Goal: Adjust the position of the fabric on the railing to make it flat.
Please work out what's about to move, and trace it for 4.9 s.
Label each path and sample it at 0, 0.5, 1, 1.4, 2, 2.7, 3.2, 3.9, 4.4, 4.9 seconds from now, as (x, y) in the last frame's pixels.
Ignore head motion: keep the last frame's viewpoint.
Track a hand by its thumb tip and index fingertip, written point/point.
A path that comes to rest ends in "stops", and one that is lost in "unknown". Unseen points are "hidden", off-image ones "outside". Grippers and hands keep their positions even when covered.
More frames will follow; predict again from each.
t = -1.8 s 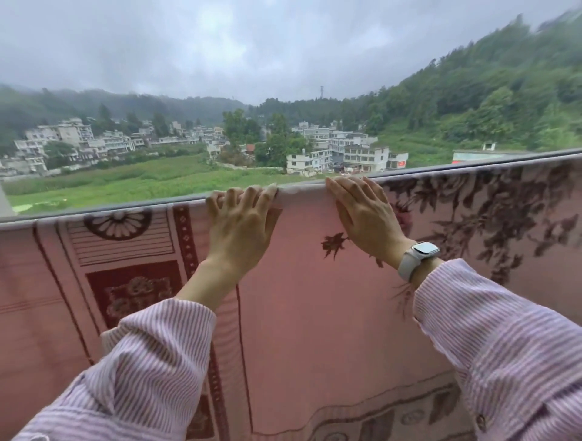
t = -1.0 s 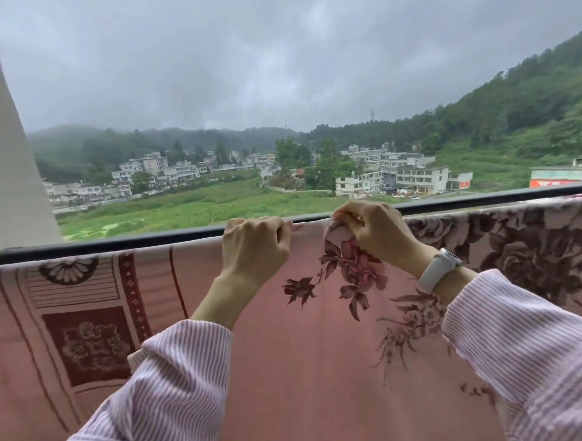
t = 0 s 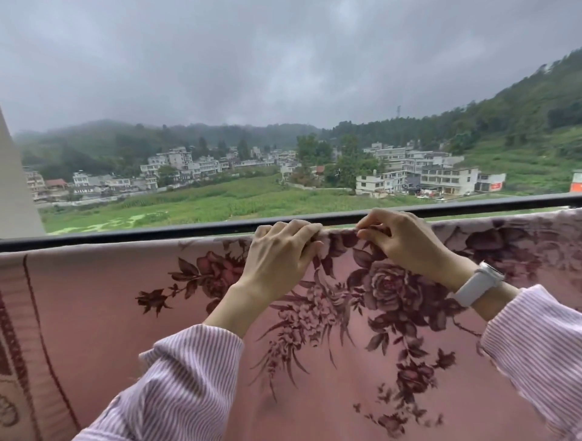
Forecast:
pink floral fabric sheet: (309, 332) (422, 326) (546, 314) outside outside outside outside outside outside outside
left hand: (320, 242)/(318, 223) (414, 226)/(399, 220) (526, 213)/(491, 224) outside outside outside outside outside outside outside
right hand: (356, 234)/(355, 230) (452, 226)/(446, 222) (559, 211)/(552, 213) outside outside outside outside outside outside outside

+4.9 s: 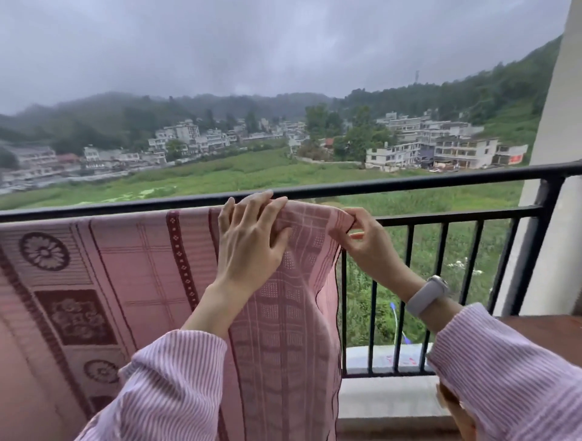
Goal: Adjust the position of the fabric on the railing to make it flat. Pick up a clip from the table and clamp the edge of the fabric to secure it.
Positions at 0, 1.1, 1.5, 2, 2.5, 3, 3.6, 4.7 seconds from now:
pink floral fabric sheet: (164, 305) (191, 301) (182, 283) (194, 304) (228, 309) (239, 320) (271, 374) (271, 374)
left hand: (289, 229)/(282, 198) (305, 229)/(293, 197) (304, 218)/(296, 197) (308, 262)/(309, 230) (332, 390)/(304, 354) (327, 380)/(321, 369) outside/(410, 409) outside
right hand: (327, 232)/(335, 213) (341, 237)/(346, 222) (360, 203)/(353, 212) (359, 234)/(360, 222) (337, 361)/(337, 343) (356, 369)/(353, 363) (471, 433)/(456, 415) outside

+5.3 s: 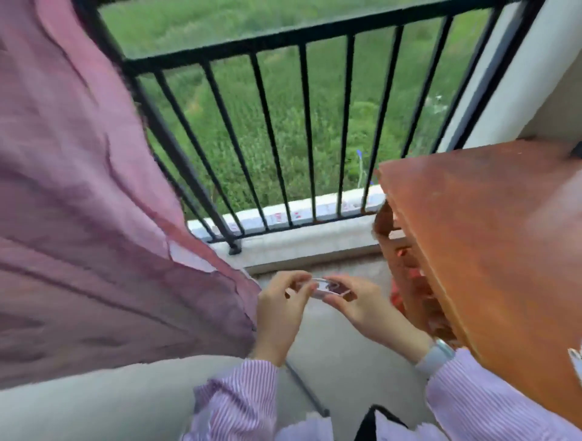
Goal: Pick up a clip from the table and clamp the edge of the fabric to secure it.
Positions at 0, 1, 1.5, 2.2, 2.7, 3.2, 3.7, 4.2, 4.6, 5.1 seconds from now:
pink floral fabric sheet: (96, 241) outside outside outside (179, 299) (179, 299) (179, 299) (87, 243) (80, 248) (77, 245)
white plastic clip: (323, 288) (177, 105) (240, 225) (232, 236) (212, 256) stops
white plastic clip: outside outside outside outside outside outside (491, 352) (281, 282) (273, 258) (231, 264)
left hand: (314, 283)/(313, 275) (178, 194)/(129, 203) (178, 220)/(191, 239) (203, 222)/(197, 221) (379, 334)/(368, 310) (517, 398)/(519, 363) (424, 335)/(420, 324) (243, 304)/(221, 315) (225, 299)/(215, 308) (230, 296)/(232, 295)
right hand: (324, 294)/(321, 277) (183, 125)/(175, 153) (245, 242)/(239, 226) (228, 253)/(223, 226) (413, 336)/(412, 314) outside (491, 356)/(485, 347) (280, 288)/(280, 288) (275, 261)/(276, 270) (235, 259)/(226, 274)

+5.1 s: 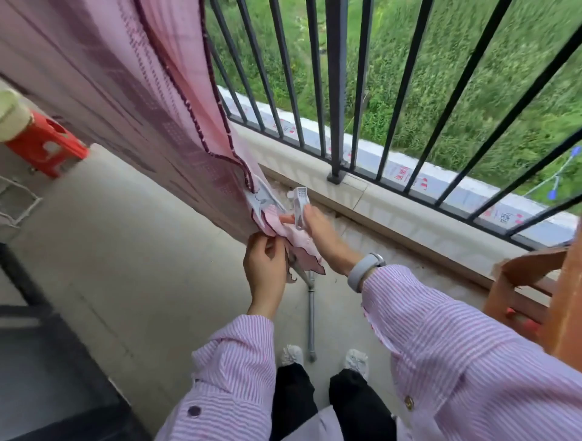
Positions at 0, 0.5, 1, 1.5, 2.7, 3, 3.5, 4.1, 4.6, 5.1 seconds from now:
pink floral fabric sheet: (136, 100) (146, 100) (154, 108) (152, 113) (131, 3) stops
white plastic clip: (300, 206) (320, 223) (313, 262) (299, 249) hidden hidden (276, 264) hidden hidden hidden
white plastic clip: hidden hidden hidden hidden outside outside (265, 317) outside outside outside
left hand: (277, 237)/(280, 237) (281, 228)/(279, 231) (283, 236)/(283, 254) (282, 240)/(283, 259) outside outside (210, 315)/(215, 289) outside outside outside
right hand: (306, 205)/(289, 211) (318, 226)/(313, 233) (319, 271)/(325, 260) (302, 253)/(314, 254) outside outside (257, 318)/(267, 308) outside outside outside

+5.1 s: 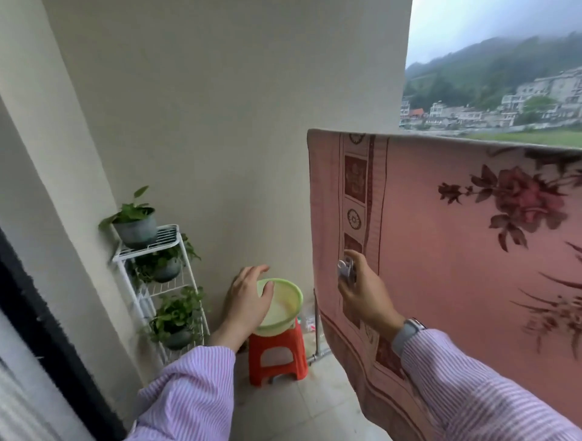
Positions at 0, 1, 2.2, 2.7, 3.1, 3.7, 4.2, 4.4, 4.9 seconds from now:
pink floral fabric sheet: (455, 259) (455, 259) (311, 164) (310, 159) (314, 167) (317, 174) (318, 176) (314, 181) (313, 187)
white plastic clip: (346, 270) (312, 170) (303, 157) (304, 157) (304, 166) (304, 170) (300, 166) (294, 155) (299, 160)
left hand: (270, 279)/(267, 264) (305, 144)/(305, 144) (309, 128)/(314, 131) (307, 128)/(307, 126) (305, 154)/(316, 154) (308, 159)/(312, 160) (307, 170)/(306, 169) (308, 171)/(307, 170) (308, 172)/(309, 174)
right hand: (338, 273)/(344, 250) (308, 175)/(311, 161) (303, 158)/(305, 148) (303, 159)/(306, 150) (302, 167)/(307, 159) (302, 173)/(308, 163) (299, 169)/(301, 160) (292, 154)/(296, 147) (297, 159)/(303, 156)

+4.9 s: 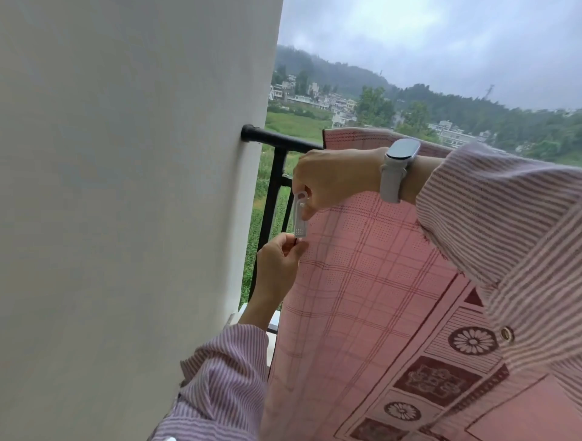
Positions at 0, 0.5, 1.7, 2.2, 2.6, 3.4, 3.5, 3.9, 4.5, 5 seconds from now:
pink floral fabric sheet: (387, 296) (384, 301) outside stops
white plastic clip: (300, 216) (311, 227) hidden hidden hidden hidden hidden hidden hidden hidden
left hand: (307, 241)/(303, 243) (306, 240)/(304, 240) outside outside unknown
right hand: (297, 214)/(309, 202) (301, 211)/(322, 205) outside unknown

